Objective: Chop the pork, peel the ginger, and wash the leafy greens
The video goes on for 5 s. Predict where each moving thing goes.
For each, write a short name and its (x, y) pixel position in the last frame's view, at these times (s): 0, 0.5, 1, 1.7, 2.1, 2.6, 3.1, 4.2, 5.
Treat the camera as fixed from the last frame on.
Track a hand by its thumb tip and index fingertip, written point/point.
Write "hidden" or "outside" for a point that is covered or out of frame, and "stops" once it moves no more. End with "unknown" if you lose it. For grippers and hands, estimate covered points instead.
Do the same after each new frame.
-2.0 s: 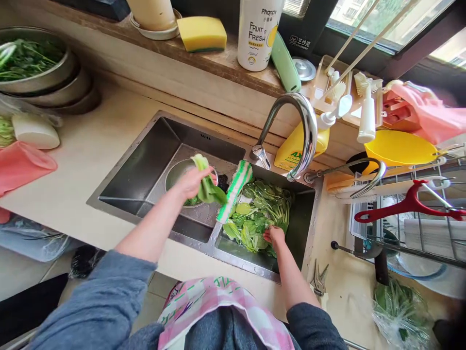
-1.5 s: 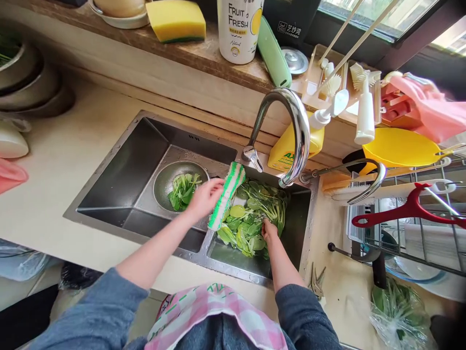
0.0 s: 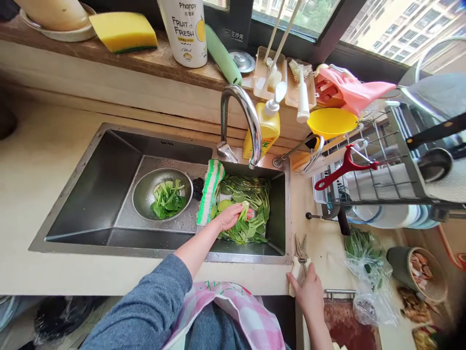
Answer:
white-handled kitchen scissors: (301, 261) (265, 249) (259, 259) (297, 261) (304, 254) stops
leafy green stalk: (244, 219) (248, 230) (245, 239) (241, 232) (243, 229) (234, 209) (227, 206) (242, 221) (242, 224)
left hand: (246, 207)/(249, 206) (253, 231)/(252, 231) (249, 240)/(245, 244) (253, 230)/(253, 224) (248, 216)/(252, 215) (237, 200)/(239, 199) (232, 203)/(229, 204) (241, 206)/(241, 207) (239, 209)/(240, 211)
right hand: (294, 271)/(313, 264) (266, 269)/(267, 250) (263, 281)/(258, 265) (295, 275)/(307, 265) (257, 229)/(257, 228) (264, 211)/(264, 215) (268, 220)/(268, 226) (241, 204)/(243, 206) (241, 206)/(241, 208)

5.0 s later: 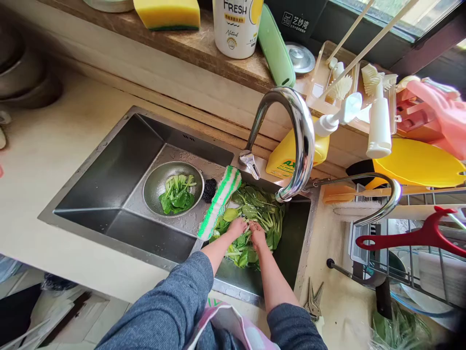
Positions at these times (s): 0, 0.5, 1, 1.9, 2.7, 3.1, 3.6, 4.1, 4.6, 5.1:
white-handled kitchen scissors: (313, 308) (313, 308) (313, 308) (313, 308) (313, 308) (313, 308) (313, 308) (307, 308) (260, 285) (265, 292)
leafy green stalk: (245, 240) (245, 241) (250, 235) (249, 233) (203, 207) (177, 193) stops
leafy green stalk: hidden hidden hidden hidden (247, 244) (250, 249) (243, 249) (241, 253) (241, 273) (245, 280)
left hand: (246, 224)/(246, 226) (246, 227)/(247, 230) (249, 222)/(252, 219) (256, 234)/(255, 225) unknown
right hand: (249, 222)/(248, 224) (249, 220)/(249, 222) (258, 222)/(258, 222) (253, 236)/(255, 222) (246, 230)/(253, 234) (254, 244)/(259, 238) (294, 301)/(299, 282) (297, 332)/(320, 320) (259, 322)/(261, 290) (269, 329)/(266, 301)

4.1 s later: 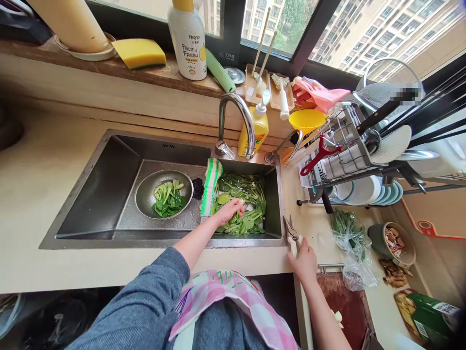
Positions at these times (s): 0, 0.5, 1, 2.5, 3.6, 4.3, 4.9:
white-handled kitchen scissors: (294, 238) (258, 233) (262, 236) (297, 230) stops
leafy green stalk: (237, 213) (240, 222) (243, 226) (239, 219) (236, 211) (212, 205) (168, 194)
left hand: (244, 203)/(244, 204) (249, 218)/(248, 221) (251, 221)/(250, 223) unknown
right hand: (290, 251)/(302, 239) (263, 248)/(259, 232) (270, 250)/(264, 238) (239, 201)/(239, 205) (240, 201)/(233, 200) (258, 218)/(255, 220) (217, 187)/(217, 187)

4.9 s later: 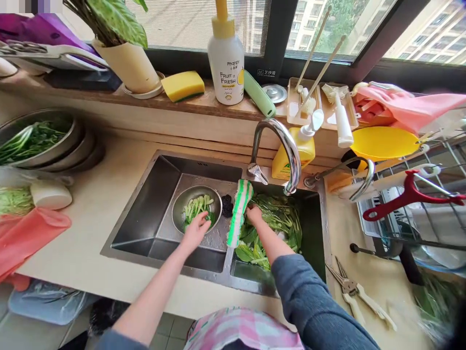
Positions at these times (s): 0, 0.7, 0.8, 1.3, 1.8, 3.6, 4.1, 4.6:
left hand: (211, 221)/(208, 213) (275, 233)/(274, 232) (275, 234)/(274, 234) (272, 236)/(270, 235) (273, 239)/(271, 236) (270, 234)/(268, 237) (265, 225)/(268, 236) (269, 222)/(272, 239)
right hand: (245, 209)/(245, 209) (273, 238)/(271, 236) (273, 240)/(271, 239) (290, 270)/(287, 263) (349, 310)/(366, 292) (345, 305)/(362, 292) (264, 227)/(265, 232) (265, 230)/(269, 233)

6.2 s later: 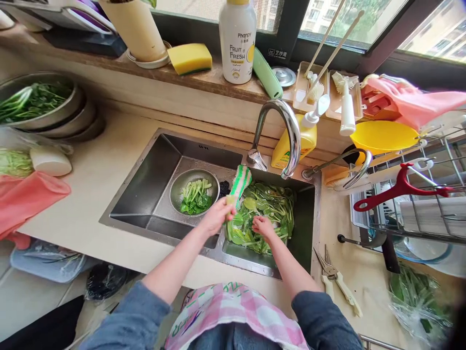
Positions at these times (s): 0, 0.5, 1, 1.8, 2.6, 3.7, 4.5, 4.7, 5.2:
white-handled kitchen scissors: (331, 273) (331, 273) (331, 273) (331, 273) (329, 273) (275, 262) (324, 268) stops
leafy green stalk: (229, 209) (194, 191) (196, 196) stops
leafy green stalk: hidden (251, 215) (264, 227) (259, 217) (258, 230) (261, 245) (258, 231) stops
left hand: (236, 205)/(237, 200) (213, 191)/(208, 180) (264, 217)/(267, 213) (255, 196)/(251, 198) (266, 226)/(261, 221) (267, 244)/(265, 243) (262, 211)/(267, 219) (262, 209)/(263, 212) (259, 207)/(258, 210)
right hand: (254, 217)/(254, 218) (251, 213)/(254, 215) (265, 230)/(267, 228) (277, 247)/(278, 239) (325, 284)/(341, 280) (274, 272)/(272, 275) (274, 236)/(278, 231) (260, 216)/(262, 217) (260, 210)/(259, 212)

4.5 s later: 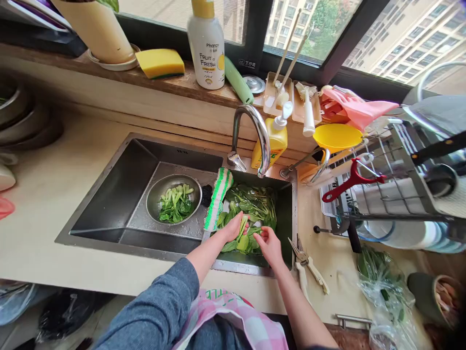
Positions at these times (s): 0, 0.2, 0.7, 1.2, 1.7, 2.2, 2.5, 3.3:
left hand: (245, 212)/(251, 219) (245, 210)/(247, 213) (242, 209)/(243, 211) (243, 212)/(244, 212) (241, 211)/(241, 213) (241, 217)/(241, 216) (240, 220)/(241, 220) (245, 216)/(245, 212)
right hand: (257, 235)/(261, 230) (243, 217)/(246, 218) (244, 212)/(243, 214) stops

